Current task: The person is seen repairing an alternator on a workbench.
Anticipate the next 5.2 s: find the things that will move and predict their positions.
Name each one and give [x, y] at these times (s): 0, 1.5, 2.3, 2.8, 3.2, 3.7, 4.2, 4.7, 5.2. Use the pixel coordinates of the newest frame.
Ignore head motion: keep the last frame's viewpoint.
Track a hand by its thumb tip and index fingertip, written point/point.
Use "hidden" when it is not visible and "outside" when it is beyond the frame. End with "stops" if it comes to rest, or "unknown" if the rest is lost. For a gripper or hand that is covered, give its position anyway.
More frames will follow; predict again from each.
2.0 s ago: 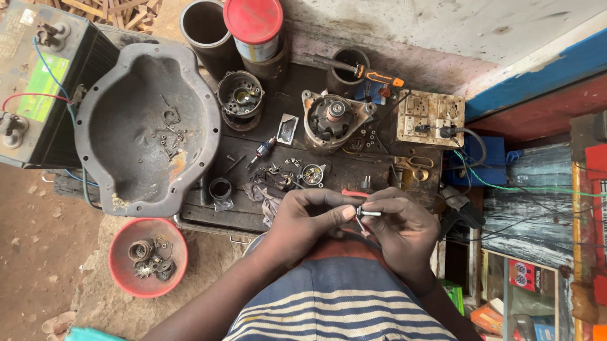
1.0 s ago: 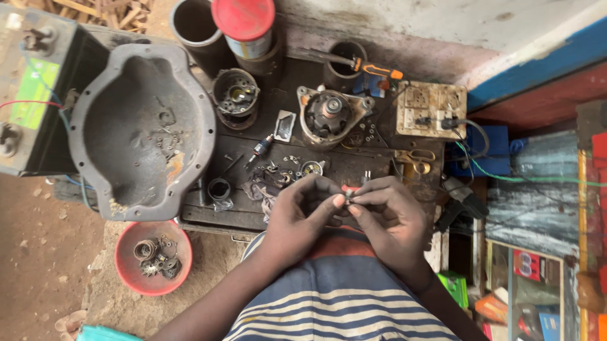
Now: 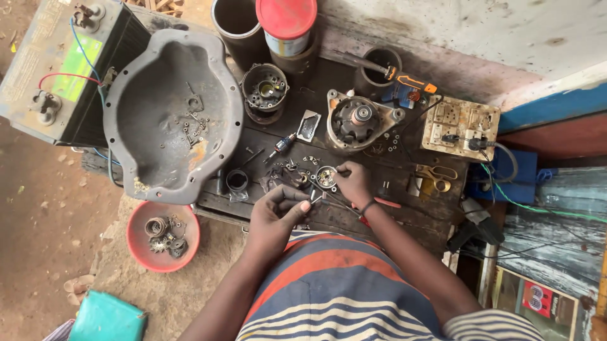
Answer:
round metal end cap (brush holder housing): [326, 177] [360, 234] [354, 254] [364, 253] [351, 260] [348, 260] [350, 255] [348, 252] [352, 255]
silver terminal bolt: [316, 199] [357, 200] [361, 204] [364, 208] [366, 212] [369, 217] [370, 218] [365, 217] [371, 226]
small curved brass piece: hidden [403, 197] [385, 225] [391, 249] [391, 249] [397, 249] hidden hidden hidden
left hand: [307, 204]/[306, 200] [348, 212]/[347, 207] [347, 222]/[345, 207] [362, 264]/[346, 181] [367, 267]/[351, 189] [350, 234]/[357, 213] [356, 231]/[357, 212] [353, 230]/[354, 211] [358, 230]/[363, 217]
right hand: [332, 173]/[337, 171] [408, 206]/[400, 187] [366, 226]/[370, 216] [367, 246]/[371, 237] [365, 239]/[375, 234] [363, 234]/[381, 236] [389, 212]/[377, 206] [376, 209]/[369, 209] [383, 221]/[383, 226]

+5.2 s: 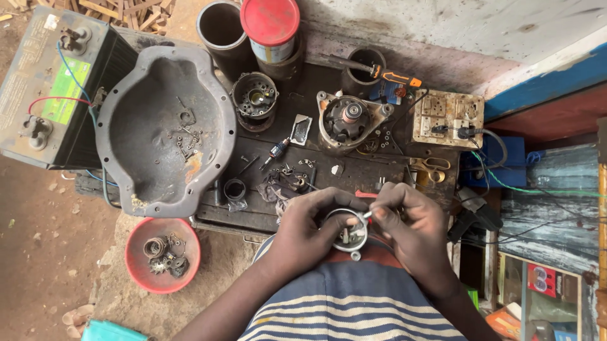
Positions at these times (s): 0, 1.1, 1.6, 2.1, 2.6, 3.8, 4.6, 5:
round metal end cap (brush holder housing): [347, 230] [359, 251] [362, 234] [357, 233] [350, 227] [357, 265] [349, 280] [349, 281]
silver terminal bolt: [366, 215] [365, 262] [372, 242] [365, 233] [359, 224] [383, 268] [381, 282] [382, 282]
left hand: [354, 220]/[358, 207] [360, 237]/[360, 238] [364, 222]/[363, 220] [360, 217]/[360, 213] [353, 209]/[352, 208] [369, 249]/[371, 243] [363, 264]/[366, 254] [362, 266]/[366, 255]
right hand: [377, 209]/[377, 214] [365, 179]/[370, 174] [367, 179]/[369, 177] [386, 156]/[387, 153] [385, 141]/[384, 137] [401, 272]/[399, 260] [389, 289]/[387, 272] [386, 290]/[383, 266]

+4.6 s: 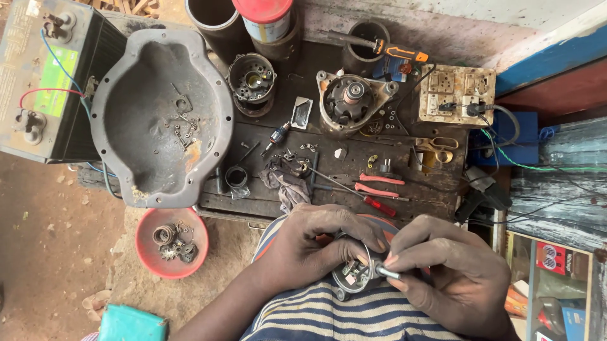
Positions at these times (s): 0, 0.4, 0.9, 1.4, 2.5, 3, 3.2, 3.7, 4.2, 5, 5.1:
round metal end cap (brush holder housing): [355, 271] [354, 271] [355, 268] [356, 268] [354, 257] [356, 255] [354, 254] [353, 251] [354, 253] [365, 273] [365, 273]
silver terminal bolt: [387, 272] [388, 271] [389, 269] [389, 271] [392, 240] [389, 235] [389, 233] [385, 232] [389, 238] hidden hidden
left hand: [368, 254]/[371, 244] [368, 256]/[371, 245] [370, 255]/[372, 246] [370, 255]/[374, 245] [360, 247]/[364, 228] [362, 248]/[371, 224] [363, 247]/[368, 227] [364, 239]/[366, 224] [369, 240]/[358, 224] [379, 264]/[365, 248] [381, 265]/[364, 254]
right hand: [396, 278]/[394, 261] [392, 279]/[389, 255] [389, 280]/[389, 257] [390, 281]/[391, 257] [394, 245]/[391, 233] [389, 243]/[387, 234] [391, 241]/[388, 231] [387, 240]/[383, 223] [392, 246]/[389, 233] [383, 273]/[391, 254] [384, 272]/[393, 256]

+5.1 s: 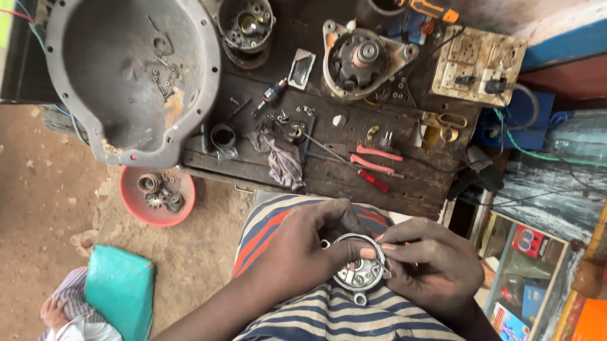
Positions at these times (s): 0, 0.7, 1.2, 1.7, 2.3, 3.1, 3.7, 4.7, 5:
round metal end cap (brush holder housing): [357, 263] [335, 285] [305, 285] [263, 238] [237, 198] [278, 232] [322, 256] [316, 237] [317, 234]
silver terminal bolt: hidden [366, 262] [336, 261] [302, 229] [309, 224] [321, 216] [331, 244] hidden hidden
left hand: [375, 257]/[356, 242] [350, 275]/[321, 261] [319, 271]/[296, 261] [275, 224]/[278, 206] [241, 192]/[248, 186] [276, 230]/[293, 204] [316, 237]/[324, 222] [312, 225]/[302, 215] [309, 224]/[304, 210]
right hand: [377, 265]/[389, 248] [390, 254]/[400, 251] [352, 255]/[341, 251] [312, 233]/[320, 233] [289, 216]/[297, 212] [339, 213]/[339, 214] [360, 252]/[353, 238] [335, 234]/[338, 219] [329, 221]/[333, 206]

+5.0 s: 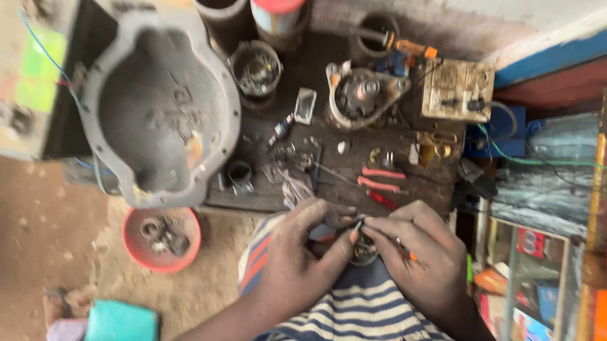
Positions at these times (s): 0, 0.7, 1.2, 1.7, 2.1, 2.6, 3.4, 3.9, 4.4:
round metal end cap (brush holder housing): [360, 243] [358, 225] [356, 212] [357, 232] [363, 247] [361, 248] [359, 249] [359, 240] [365, 201]
silver terminal bolt: hidden hidden hidden [360, 222] [365, 238] [369, 240] [365, 243] [405, 208] [390, 184]
left hand: [353, 236]/[346, 224] [335, 189]/[331, 190] [353, 229]/[333, 220] [350, 222]/[346, 198] [358, 234]/[363, 221] [356, 233]/[359, 220] [356, 236]/[359, 221] [365, 233]/[356, 205] [358, 193]/[373, 185]

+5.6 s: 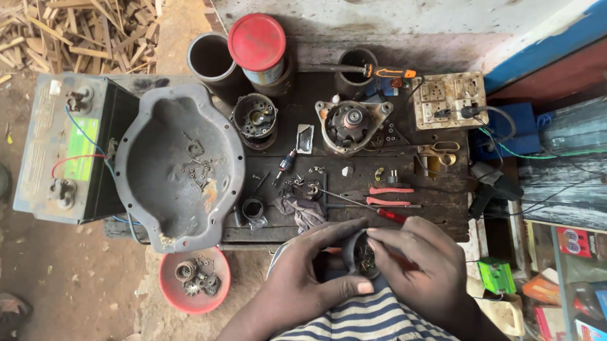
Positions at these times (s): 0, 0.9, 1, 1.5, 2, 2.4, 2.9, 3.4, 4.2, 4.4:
round metal end cap (brush holder housing): [361, 255] [361, 258] [361, 257] [364, 261] [365, 253] [349, 260] [356, 272] stops
silver terminal bolt: hidden hidden hidden hidden [416, 246] [430, 263] hidden hidden [424, 269] hidden
left hand: [370, 292]/[364, 222] [376, 300]/[363, 230] [377, 299]/[363, 230] [379, 306]/[363, 233] [363, 272]/[364, 226] [336, 249]/[360, 235] [342, 262]/[371, 258] [350, 265]/[378, 252] [348, 258]/[369, 235] [350, 262]/[367, 239]
right hand: [374, 246]/[376, 230] [368, 249]/[376, 239] [368, 251]/[375, 241] [372, 250]/[377, 240] [377, 243]/[384, 226] [385, 266]/[391, 243] [409, 278]/[412, 265] [378, 286]/[372, 264] [383, 266]/[387, 251] [376, 269]/[380, 257]

